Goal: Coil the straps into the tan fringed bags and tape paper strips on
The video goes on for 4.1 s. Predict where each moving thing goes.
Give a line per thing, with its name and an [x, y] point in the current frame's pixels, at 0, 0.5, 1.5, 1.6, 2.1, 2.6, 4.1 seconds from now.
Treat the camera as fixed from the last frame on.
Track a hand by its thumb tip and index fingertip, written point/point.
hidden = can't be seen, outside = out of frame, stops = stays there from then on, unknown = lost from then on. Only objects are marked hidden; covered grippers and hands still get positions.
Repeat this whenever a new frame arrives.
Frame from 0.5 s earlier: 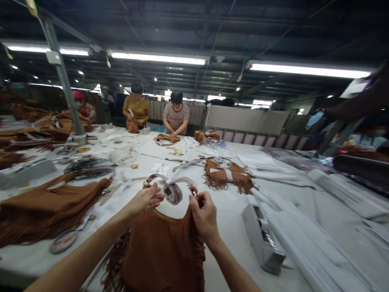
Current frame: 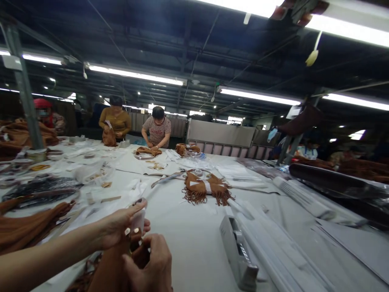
tan fringed suede bag: [115, 269] [120, 255] hidden hidden outside [163, 262] [162, 238]
left hand: [148, 201]/[146, 215] [145, 206]/[136, 212] [88, 174]/[89, 207] [94, 176]/[81, 222] [155, 190]/[147, 198] [158, 193]/[156, 200] [128, 269]/[130, 239]
right hand: [128, 254]/[139, 249] [128, 276]/[138, 253] outside/[188, 270] outside/[194, 289] [187, 233]/[185, 242] [194, 211]/[195, 222] unknown

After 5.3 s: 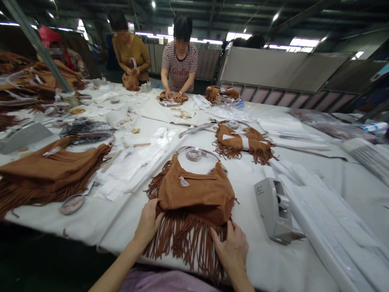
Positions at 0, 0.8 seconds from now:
left hand: [160, 210]/[160, 200] [168, 230]/[175, 225]
right hand: [216, 226]/[226, 220] [205, 242]/[191, 232]

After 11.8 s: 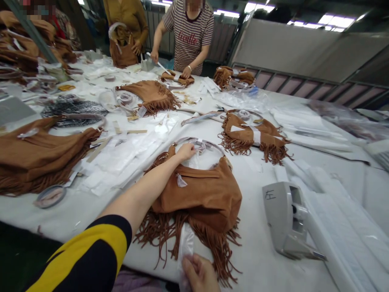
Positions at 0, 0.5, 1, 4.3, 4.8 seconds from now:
left hand: [194, 152]/[195, 153] [196, 145]/[197, 146] [170, 166]/[171, 166] [75, 204]/[81, 210] [183, 253]/[175, 270]

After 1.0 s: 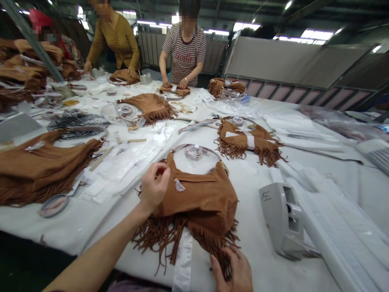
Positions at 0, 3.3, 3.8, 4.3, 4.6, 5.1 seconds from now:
tan fringed suede bag: [198, 199] [198, 199] [198, 199] [190, 203] stops
left hand: [168, 170]/[168, 171] [79, 210]/[83, 217] [181, 254]/[174, 272] [242, 203]/[235, 197] [242, 208]/[231, 207] [234, 205]/[229, 208]
right hand: [214, 260]/[221, 250] [239, 260]/[236, 250] [183, 271]/[175, 266] unknown

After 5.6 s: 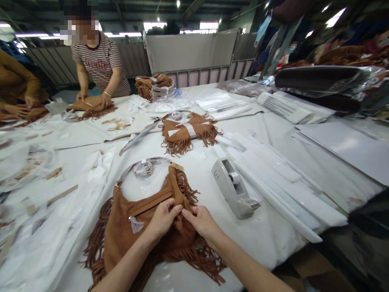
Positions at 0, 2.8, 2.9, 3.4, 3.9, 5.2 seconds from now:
tan fringed suede bag: [149, 227] [96, 206] [96, 206] [96, 206] [156, 235] [141, 228]

